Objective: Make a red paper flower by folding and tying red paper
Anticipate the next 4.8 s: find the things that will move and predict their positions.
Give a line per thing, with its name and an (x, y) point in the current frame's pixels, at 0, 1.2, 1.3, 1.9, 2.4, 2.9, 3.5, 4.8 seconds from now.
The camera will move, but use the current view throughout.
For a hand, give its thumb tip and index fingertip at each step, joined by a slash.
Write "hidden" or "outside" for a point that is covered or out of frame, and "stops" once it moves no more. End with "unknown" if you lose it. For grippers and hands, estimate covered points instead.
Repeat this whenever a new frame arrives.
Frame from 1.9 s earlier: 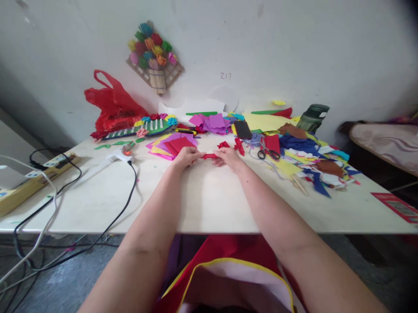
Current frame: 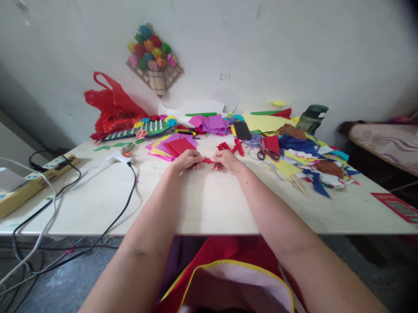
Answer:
left hand: (208, 158)/(200, 164) (209, 150)/(212, 156) (210, 149)/(211, 158) (211, 152)/(210, 160) (210, 147)/(211, 152) (209, 145)/(207, 152) (202, 144)/(204, 151) (205, 145)/(199, 152)
right hand: (208, 160)/(212, 163) (210, 152)/(213, 156) (210, 152)/(211, 156) (210, 155)/(210, 159) stops

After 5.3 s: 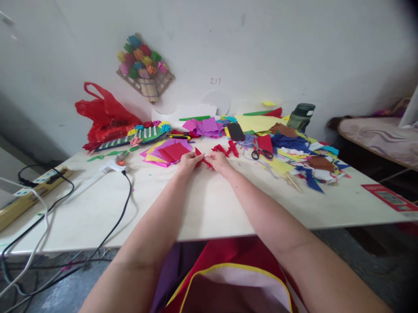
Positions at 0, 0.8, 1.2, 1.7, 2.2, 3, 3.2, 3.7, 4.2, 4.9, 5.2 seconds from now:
folded red paper strip: (204, 160) (198, 159) (200, 153) (204, 151) (207, 154) (206, 154) (205, 155) (205, 155) hidden hidden hidden
square red paper sheet: (175, 151) (175, 151) (175, 151) (175, 151) (173, 151) (182, 149) (185, 149) (196, 150) (201, 162) stops
left hand: (204, 154)/(198, 160) (195, 148)/(191, 157) (178, 151)/(179, 148) (174, 161)/(173, 156) (172, 162)/(173, 157) unknown
right hand: (204, 158)/(206, 161) (203, 161)/(201, 159) (205, 161)/(201, 156) (206, 160)/(205, 155) (209, 160)/(205, 155) (203, 158)/(201, 156) (207, 149)/(206, 149) (212, 146)/(208, 146) (208, 152)/(208, 152) (209, 154)/(208, 149) (213, 156)/(206, 151)

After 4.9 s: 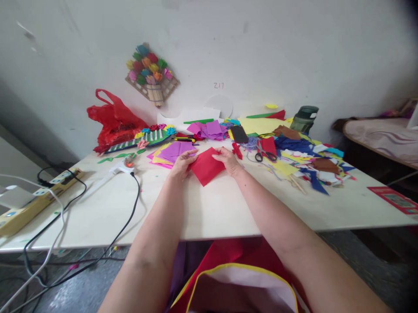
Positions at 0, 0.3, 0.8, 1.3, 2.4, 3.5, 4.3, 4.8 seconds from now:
square red paper sheet: (206, 166) (205, 164) (208, 158) (211, 159) (207, 163) (205, 156) (208, 162) (206, 164)
left hand: (198, 158)/(197, 151) (197, 160)/(197, 155) (197, 153)/(207, 159) (203, 165)/(207, 167) (196, 152)/(198, 156) (188, 150)/(198, 148) (198, 154)/(203, 157) (198, 156)/(199, 156)
right hand: (214, 157)/(213, 152) (217, 158)/(210, 153) (217, 151)/(219, 156) (220, 151)/(222, 155) (215, 154)/(216, 155) (213, 153)/(213, 156) (212, 156)/(214, 157) (211, 158)/(216, 159)

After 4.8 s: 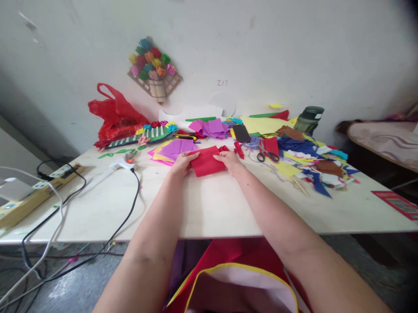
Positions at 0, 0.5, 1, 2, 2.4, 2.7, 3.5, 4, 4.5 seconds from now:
square red paper sheet: (207, 162) (209, 172) (209, 173) (208, 169) (207, 169) (207, 169) (207, 172) stops
left hand: (200, 154)/(200, 154) (198, 152)/(202, 158) (207, 161)/(208, 158) (204, 161)/(205, 159) (201, 160)/(204, 155) (200, 159)/(201, 155) (204, 162)/(204, 161) (199, 161)/(202, 158) (202, 163)/(205, 156)

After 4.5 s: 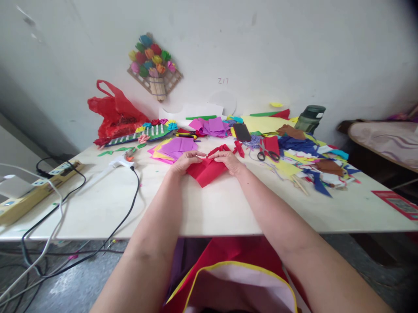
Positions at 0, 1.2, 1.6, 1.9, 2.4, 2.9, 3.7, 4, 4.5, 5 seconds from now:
square red paper sheet: (206, 171) (204, 171) (206, 170) (210, 172) (209, 173) (210, 173) (212, 166) (210, 160) stops
left hand: (202, 162)/(205, 155) (202, 160)/(205, 155) (203, 158)/(205, 154) (205, 158)/(208, 154) (208, 158)/(206, 163) (210, 159)/(205, 162) (210, 162)/(205, 164) (206, 155)/(203, 158) (208, 156)/(204, 159) (209, 158)/(204, 160)
right hand: (215, 161)/(210, 158) (216, 157)/(210, 159) (210, 158)/(210, 156) (211, 156)/(212, 159) (210, 160)/(212, 162) (211, 157)/(214, 160) (224, 142)/(219, 151) (218, 148)/(216, 150) (211, 157)/(212, 154) (210, 159)/(213, 155)

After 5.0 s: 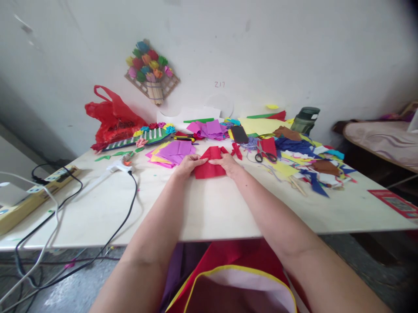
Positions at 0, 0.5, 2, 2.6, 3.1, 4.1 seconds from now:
left hand: (207, 161)/(203, 162) (208, 158)/(202, 161) (205, 155)/(203, 159) (203, 155)/(201, 159) stops

